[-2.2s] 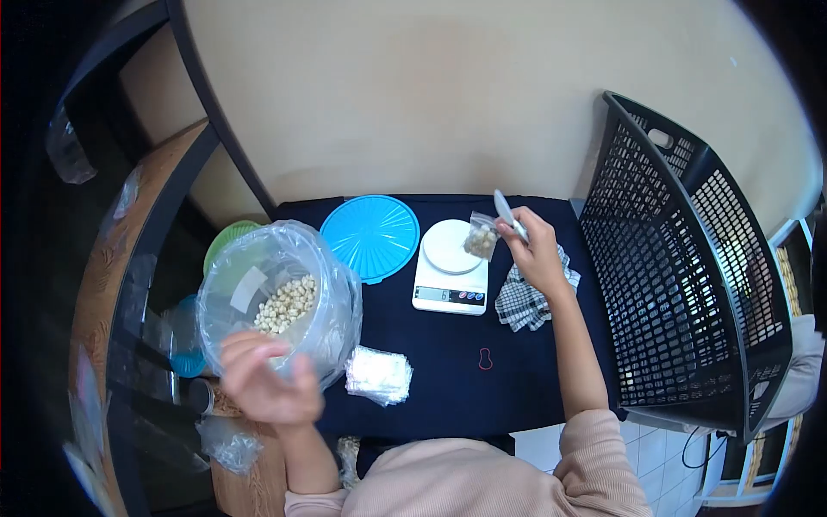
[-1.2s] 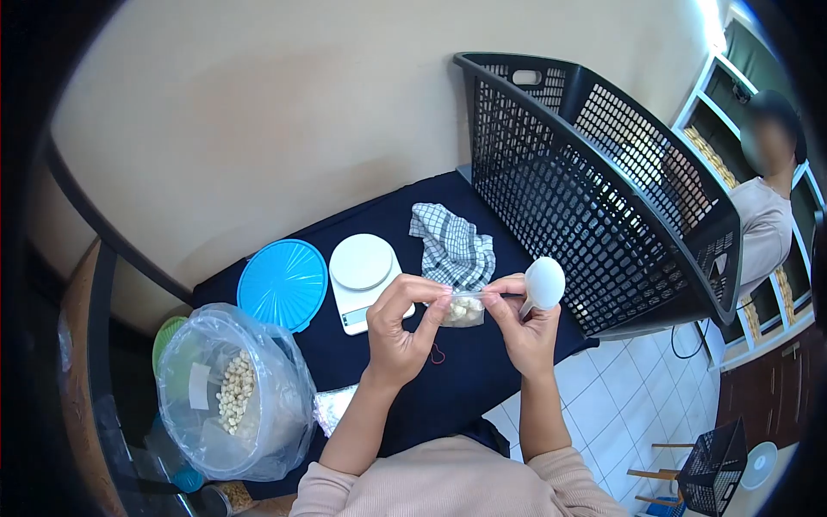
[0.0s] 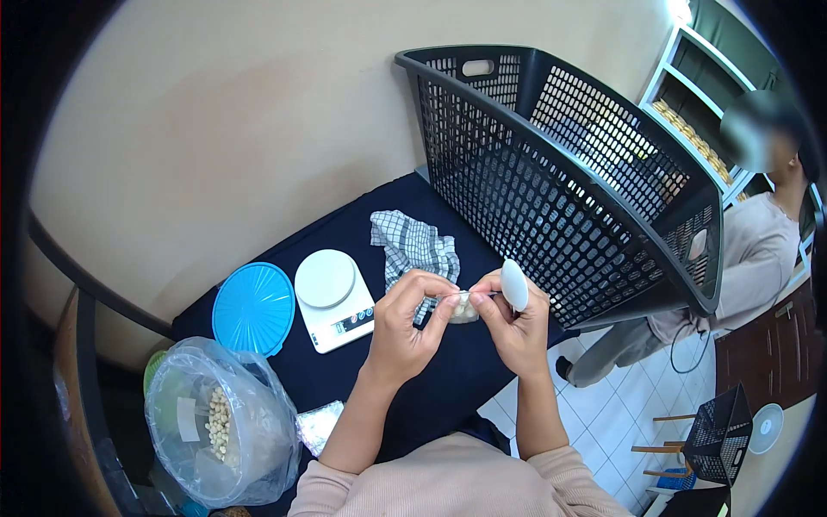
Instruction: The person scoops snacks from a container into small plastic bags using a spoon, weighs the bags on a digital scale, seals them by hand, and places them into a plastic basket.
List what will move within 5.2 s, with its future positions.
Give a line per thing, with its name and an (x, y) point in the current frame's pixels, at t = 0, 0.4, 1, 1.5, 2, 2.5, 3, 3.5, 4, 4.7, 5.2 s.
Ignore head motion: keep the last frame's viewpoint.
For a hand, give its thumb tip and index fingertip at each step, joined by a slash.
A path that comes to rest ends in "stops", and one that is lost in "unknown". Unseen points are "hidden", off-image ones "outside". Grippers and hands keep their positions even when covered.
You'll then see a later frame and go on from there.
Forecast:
white plastic spoon: (516, 288) (505, 296) (472, 341) (732, 114) (673, 169) (565, 252) (304, 412) (315, 421) (328, 354) (160, 390) (146, 375)
small clear zip bag: (464, 308) (465, 310) (460, 356) (666, 162) hidden hidden hidden hidden hidden hidden hidden
small clear zip bag: hidden hidden hidden hidden hidden hidden (314, 435) (312, 435) (307, 387) (168, 441) (169, 432)
left hand: (455, 299)/(451, 293) (459, 303)/(457, 298) (455, 342)/(451, 336) (368, 336)/(361, 341) (237, 477)/(236, 465) (157, 474)/(164, 469) (170, 434)/(174, 431) (170, 432)/(173, 428) (172, 432)/(173, 425) (182, 443)/(151, 415) (190, 441)/(153, 413)
right hand: (471, 297)/(474, 289) (470, 302)/(472, 292) (471, 345)/(469, 328) (683, 157)/(684, 145) (638, 252)/(640, 255) (526, 290)/(521, 257) (312, 437)/(305, 411) (314, 440)/(311, 424) (314, 372)/(314, 372) (170, 431)/(167, 417) (176, 428)/(166, 409)

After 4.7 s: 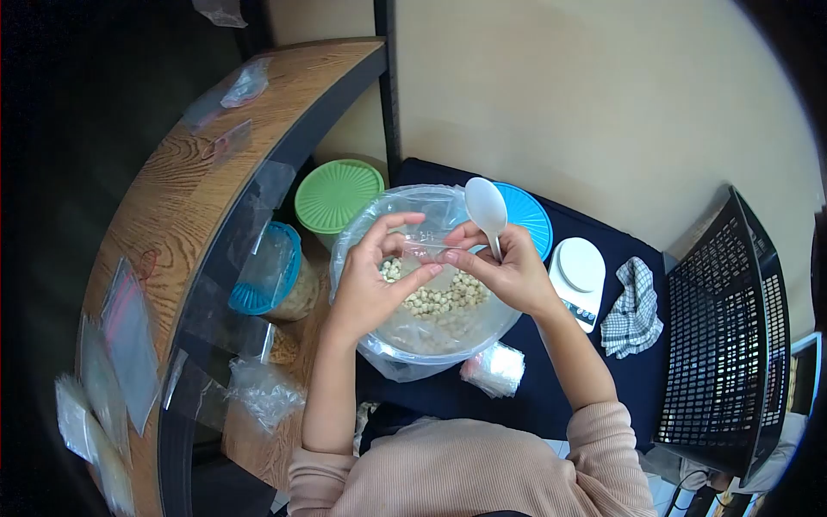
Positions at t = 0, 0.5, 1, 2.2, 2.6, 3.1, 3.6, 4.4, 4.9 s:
white plastic spoon: (490, 220) (478, 191) (473, 201) (440, 221) (480, 185) (438, 245) (413, 282) (475, 195) (471, 206)
small clear zip bag: (428, 260) (433, 253) (424, 263) (420, 255) (405, 242) (400, 243) (395, 237) (398, 242) (408, 244)
left hand: (443, 277)/(421, 218) (443, 282)/(429, 220) (452, 285)/(424, 227) (435, 275)/(420, 235) (429, 256)/(396, 214) (421, 259)/(388, 214) (418, 251)/(377, 207) (433, 266)/(386, 212) (433, 264)/(406, 216)
right hand: (449, 256)/(448, 240) (452, 260)/(452, 233) (437, 260)/(430, 248) (437, 252)/(451, 240) (489, 208)/(485, 196) (451, 281)/(444, 273) (436, 282)/(435, 284) (494, 188)/(492, 194) (493, 192)/(491, 198)

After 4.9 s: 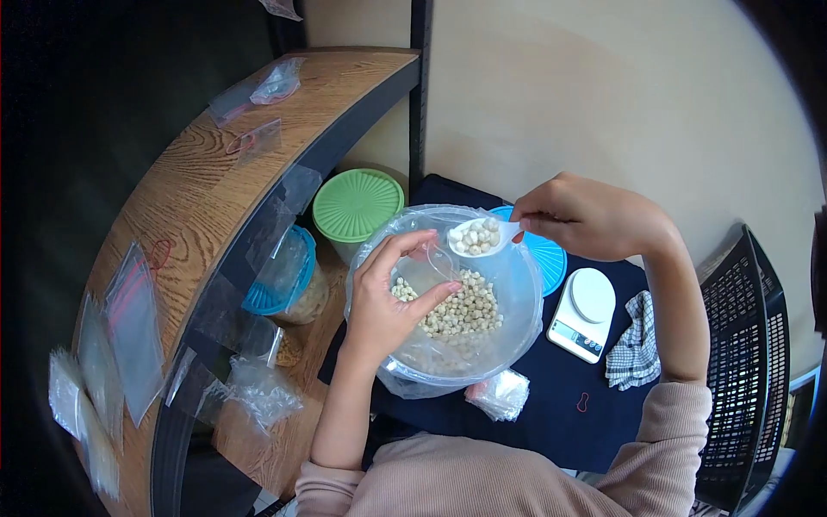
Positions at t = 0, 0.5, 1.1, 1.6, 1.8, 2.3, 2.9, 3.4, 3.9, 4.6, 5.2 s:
white plastic spoon: (499, 233) (458, 251) (440, 293) (432, 305) (429, 306) (411, 297) (466, 239) (475, 237) (464, 247) (423, 289) (495, 221)
small clear zip bag: (433, 265) (428, 269) (417, 260) (409, 256) (408, 257) (397, 254) (406, 260) (428, 271) (411, 258) (397, 252) (412, 262)
left hand: (455, 287)/(433, 237) (453, 286)/(430, 239) (437, 273)/(409, 230) (430, 273)/(398, 227) (430, 273)/(397, 227) (421, 270)/(387, 222) (424, 274)/(392, 232) (445, 283)/(427, 241) (428, 268)/(401, 231) (421, 265)/(384, 223) (432, 270)/(405, 230)
right hand: (522, 221)/(519, 227) (508, 265)/(504, 256) (460, 292)/(456, 286) (452, 305)/(449, 306) (452, 306)/(449, 308) (424, 303)/(429, 311) (479, 240)/(481, 246) (512, 233)/(517, 235) (493, 260)/(495, 256) (442, 299)/(442, 299) (511, 220)/(512, 226)

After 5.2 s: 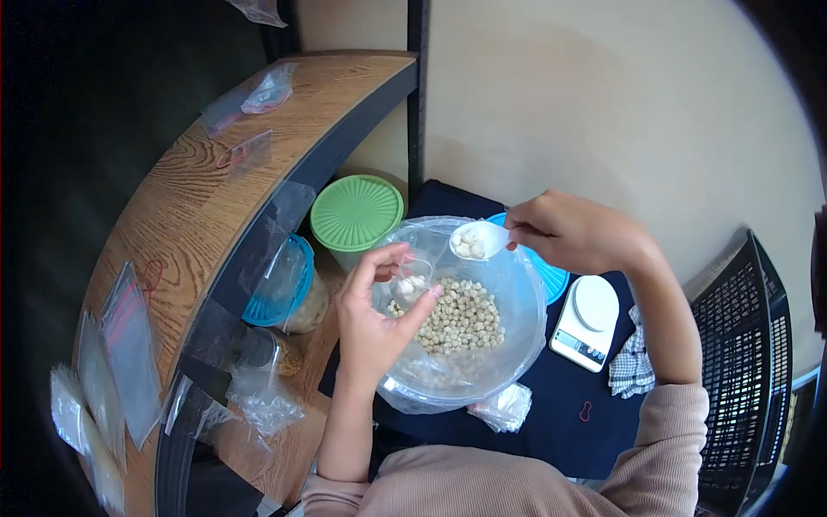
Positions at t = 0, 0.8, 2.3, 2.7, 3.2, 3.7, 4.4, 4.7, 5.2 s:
white plastic spoon: (498, 237) (487, 240) (705, 373) (713, 379) (661, 349) (627, 290) (639, 305) (633, 296) (665, 314)
small clear zip bag: (411, 282) (418, 280) (677, 401) (686, 405) (643, 366) (598, 303) (597, 304) (598, 304) (643, 319)
left hand: (433, 289)/(404, 248) (439, 292)/(414, 253) (665, 417)/(670, 388) (680, 401)/(683, 394) (631, 400)/(625, 363) (479, 338)/(465, 301) (492, 341)/(478, 308) (493, 344)/(479, 311) (560, 386)/(563, 358)
right hand: (515, 236)/(516, 241) (504, 240)/(508, 243) (693, 393)/(695, 377) (698, 399)/(699, 385) (654, 361)/(651, 357) (614, 299)/(615, 300) (623, 309)/(618, 315) (616, 304)/(613, 310) (653, 314)/(653, 312)

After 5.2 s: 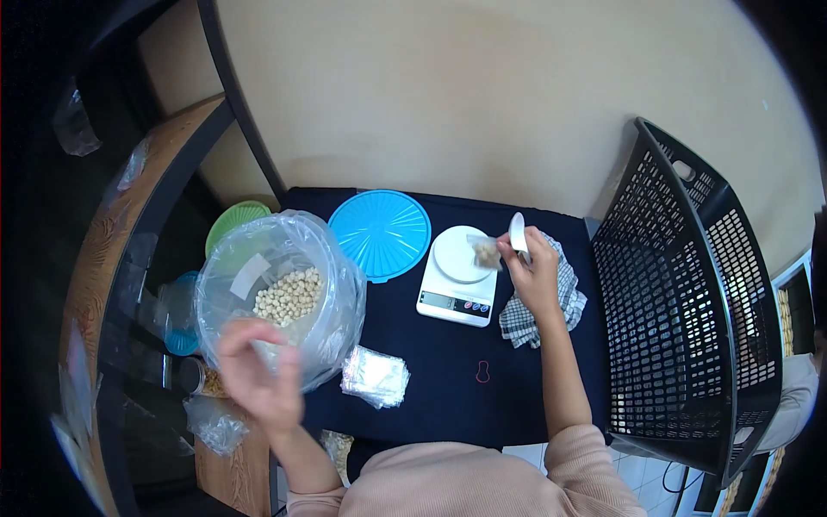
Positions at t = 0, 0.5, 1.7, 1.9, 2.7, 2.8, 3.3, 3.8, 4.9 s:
white plastic spoon: (519, 240) (557, 292) (595, 333) (594, 334) (577, 380) (572, 390) (589, 421) (518, 372) (374, 350)
small clear zip bag: (486, 253) (505, 308) (557, 337) (556, 334) (620, 247) (749, 252) (703, 377) hidden hidden
left hand: (299, 340)/(271, 309) (497, 300)/(497, 289) (556, 327)/(555, 321) (553, 324)/(552, 319) (612, 225)/(622, 226) (748, 232)/(745, 223) (706, 368)/(695, 358) (705, 191)/(672, 150) (269, 315)/(267, 300)
right hand: (501, 245)/(502, 243) (523, 299)/(523, 297) (565, 325)/(565, 322) (565, 321)/(565, 320) (569, 380)/(575, 371) (564, 394)/(570, 388) (582, 424)/(588, 418) (501, 389)/(506, 380) (360, 373)/(364, 351)

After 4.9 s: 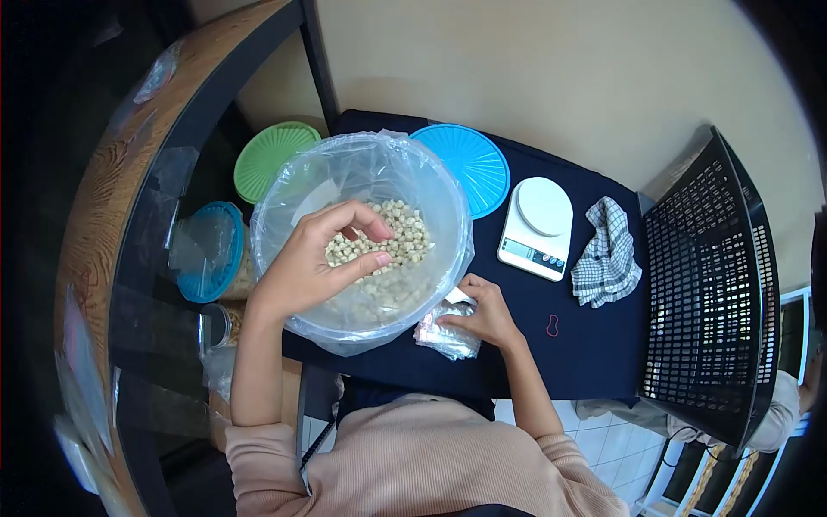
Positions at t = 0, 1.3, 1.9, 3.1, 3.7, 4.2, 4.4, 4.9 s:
white plastic spoon: (459, 297) (440, 152) (392, 149) (373, 144) (373, 150) (359, 198) (363, 222) (349, 206)
small clear zip bag: (447, 331) (377, 207) (372, 205) (358, 201) (350, 199) (340, 205) (339, 208) (323, 197)
left hand: (386, 260)/(382, 239) (369, 243)/(347, 172) (372, 244)/(362, 179) (369, 232)/(335, 179) (360, 226)/(336, 170) (348, 229)/(327, 160) (352, 236)/(329, 151) (337, 214)/(307, 168)
right hand: (442, 322)/(447, 298) (389, 193)/(400, 169) (384, 216)/(377, 183) (357, 206)/(362, 184) (350, 206)/(360, 183) (355, 223)/(346, 198) (366, 230)/(351, 207) (354, 217)/(325, 184)

